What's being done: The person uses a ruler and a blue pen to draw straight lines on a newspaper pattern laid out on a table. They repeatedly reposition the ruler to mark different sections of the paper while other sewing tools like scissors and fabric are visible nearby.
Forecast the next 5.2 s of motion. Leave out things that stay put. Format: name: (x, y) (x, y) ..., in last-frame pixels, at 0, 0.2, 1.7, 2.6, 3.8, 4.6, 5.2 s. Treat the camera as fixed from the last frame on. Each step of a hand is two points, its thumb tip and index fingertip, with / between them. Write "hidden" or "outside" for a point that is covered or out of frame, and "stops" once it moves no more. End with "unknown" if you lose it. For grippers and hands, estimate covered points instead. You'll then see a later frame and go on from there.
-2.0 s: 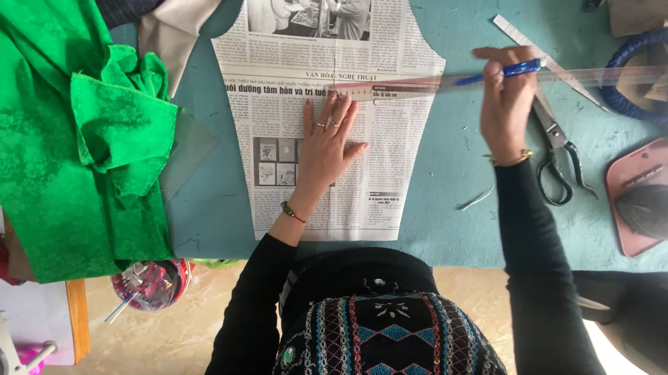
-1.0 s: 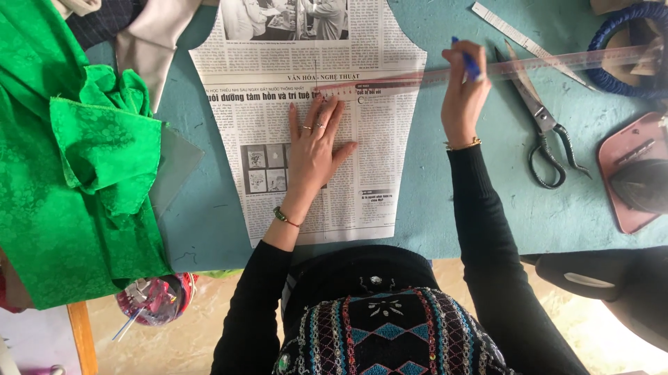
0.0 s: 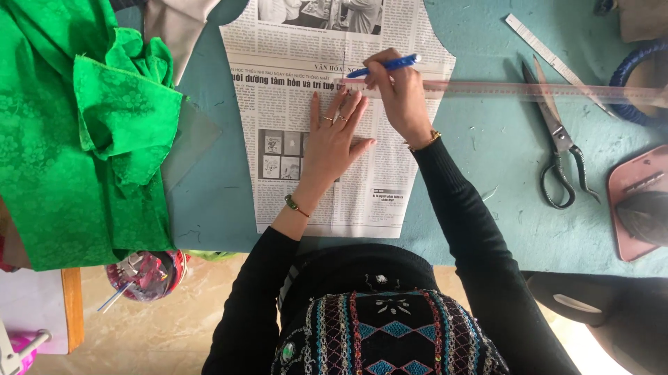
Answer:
clear ruler with red markings: (517, 91) (513, 91) (521, 95) (458, 208) (366, 237) (364, 248) (363, 244)
blue pen: (383, 67) (374, 66) (506, 90) (477, 219) (374, 236) (376, 251) (387, 237)
left hand: (376, 140)/(365, 98) (377, 140)/(365, 96) (379, 142)/(367, 100) (318, 204)/(295, 186) (361, 179)/(376, 147) (364, 177)/(375, 142) (364, 176)/(372, 135)
right hand: (372, 62)/(367, 66) (362, 62)/(361, 68) (497, 109)/(493, 97) (462, 232)/(462, 222) (357, 242)/(364, 231) (357, 248)/(365, 247) (373, 235)/(380, 221)

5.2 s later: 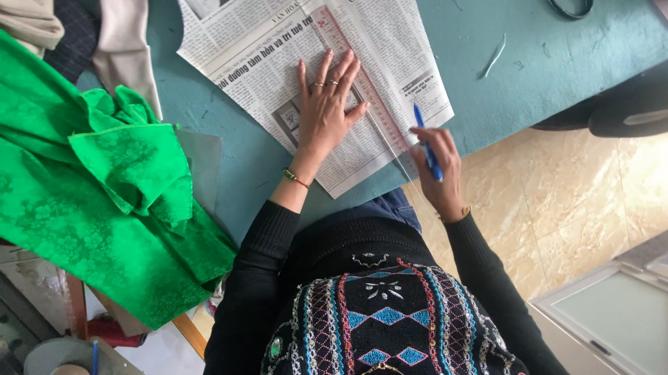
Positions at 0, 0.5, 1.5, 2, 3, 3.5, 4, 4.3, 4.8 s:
blue pen: (427, 142) (387, 46) (386, 33) (386, 36) (383, 35) (368, 19) (441, 142) (449, 152) (445, 201)
right hand: (412, 147)/(412, 132) (382, 44)/(376, 38) (381, 32)/(376, 24) (379, 36)/(375, 29) (377, 33)/(372, 29) (364, 19)/(356, 14) (431, 140)/(428, 139) (440, 148)/(436, 149) (415, 205)/(429, 179)

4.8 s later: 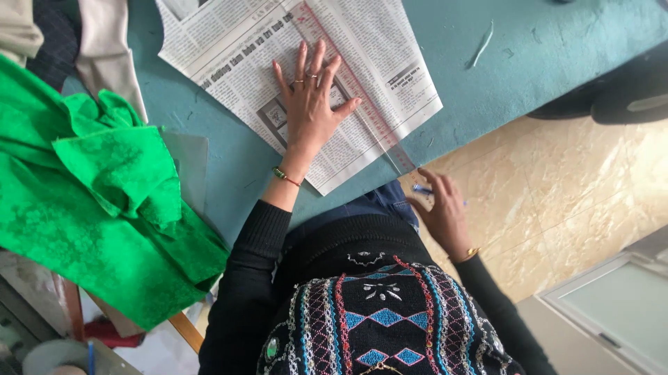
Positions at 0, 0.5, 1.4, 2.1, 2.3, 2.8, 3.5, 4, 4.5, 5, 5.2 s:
clear ruler with red markings: (400, 158) (417, 125) (271, 44) (270, 35) (268, 32) (262, 34) (260, 33) (261, 32) (263, 32) (264, 29) (263, 27)
blue pen: (436, 195) (476, 144) (447, 21) (437, 25) (437, 26) (436, 33) (434, 28) (434, 27) (431, 27) outside outside
left hand: (363, 99)/(338, 54) (411, 144)/(410, 108) (279, 60)/(276, 36) (273, 49)/(270, 27) (270, 49)/(267, 24) (268, 47)/(267, 23) (267, 43)/(265, 21) (267, 45)/(270, 30) (266, 44)/(264, 19) (263, 42)/(265, 19) (262, 39)/(265, 20)
right hand: (406, 200)/(419, 173) (443, 150)/(444, 125) (417, 27)/(416, 10) (413, 26)/(408, 15) (415, 28)/(409, 16) (419, 36)/(410, 23) (412, 35)/(406, 21) (406, 34)/(405, 18) (414, 30)/(405, 18) outside outside

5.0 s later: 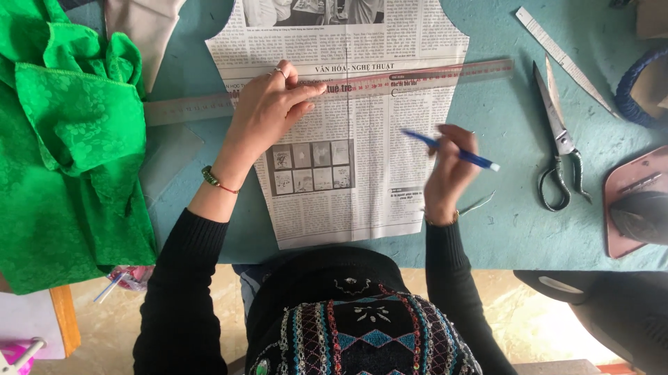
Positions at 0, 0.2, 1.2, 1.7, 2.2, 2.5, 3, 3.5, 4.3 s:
clear ruler with red markings: (315, 92) (316, 90) (315, 91) (315, 128) (316, 116) stops
blue pen: (450, 150) (414, 124) (492, 123) (478, 181) (468, 179) (463, 174) (453, 168) (430, 156) (406, 146)
left hand: (307, 99)/(322, 87) (308, 97)/(322, 88) (308, 104)/(319, 89) (316, 137)/(329, 125) (316, 126)/(324, 117) stops
right hand: (446, 139)/(440, 129) (408, 116)/(403, 115) (490, 111)/(484, 110) (476, 170)/(471, 166) (465, 168)/(459, 164) (458, 163)/(454, 159) (448, 158)/(443, 155) (418, 148)/(419, 144) (395, 139)/(397, 136)

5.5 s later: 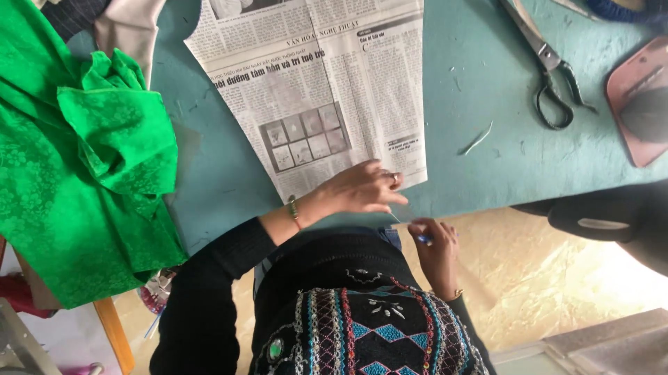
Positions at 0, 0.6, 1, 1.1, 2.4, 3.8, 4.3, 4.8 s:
clear ruler with red markings: (391, 203) (399, 217) (396, 213) (397, 215) (395, 220) (392, 211) (341, 125) (306, 116)
blue pen: (426, 240) (417, 261) (416, 260) (415, 260) (406, 98) (424, 257) (495, 163) (472, 124)
left hand: (388, 208)/(406, 202) (379, 164)/(381, 138) (377, 157)/(382, 136) (376, 154)/(383, 135) (378, 159)/(380, 139) (384, 167)/(388, 148) (342, 133)/(359, 117) (320, 120)/(328, 105)
right hand: (407, 227)/(413, 222) (404, 246)/(406, 245) (403, 245)/(403, 245) (404, 246)/(403, 246) (411, 97)/(404, 90) (392, 248)/(402, 229) (470, 145)/(482, 129) (456, 107)/(452, 97)

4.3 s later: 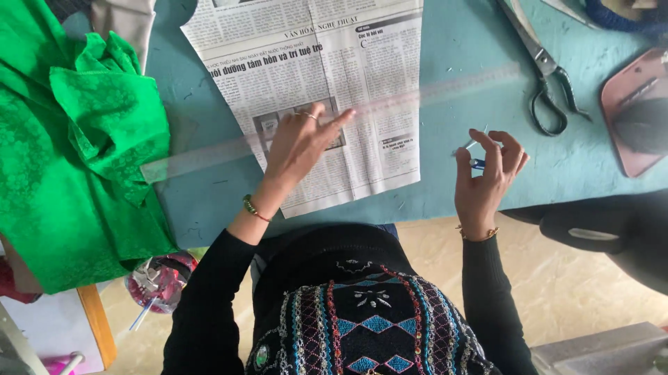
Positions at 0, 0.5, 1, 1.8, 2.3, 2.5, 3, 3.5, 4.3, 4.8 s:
clear ruler with red markings: (334, 121) (299, 110) (296, 100) (293, 101) (294, 101) (295, 101) (294, 102) (294, 101) (301, 98) (376, 207)
blue pen: (483, 165) (462, 124) (456, 124) (452, 122) (453, 115) (421, 91) (406, 94) (406, 94) (491, 124) (434, 246)
left hand: (334, 129)/(352, 113) (313, 115)/(321, 100) (307, 106)/(317, 90) (308, 106)/(318, 91) (308, 104)/(317, 92) (308, 104)/(317, 95) (307, 106)/(316, 93) (307, 105)/(316, 95) (309, 105)/(322, 88) (384, 220)/(396, 213)
right hand: (460, 146)/(472, 130) (447, 107)/(443, 97) (440, 110)/(436, 100) (435, 107)/(430, 99) (478, 106)/(454, 103) (431, 90)/(419, 88) (413, 91)/(405, 90) (415, 91)/(405, 90) (507, 116)/(492, 110) (400, 229)/(406, 225)

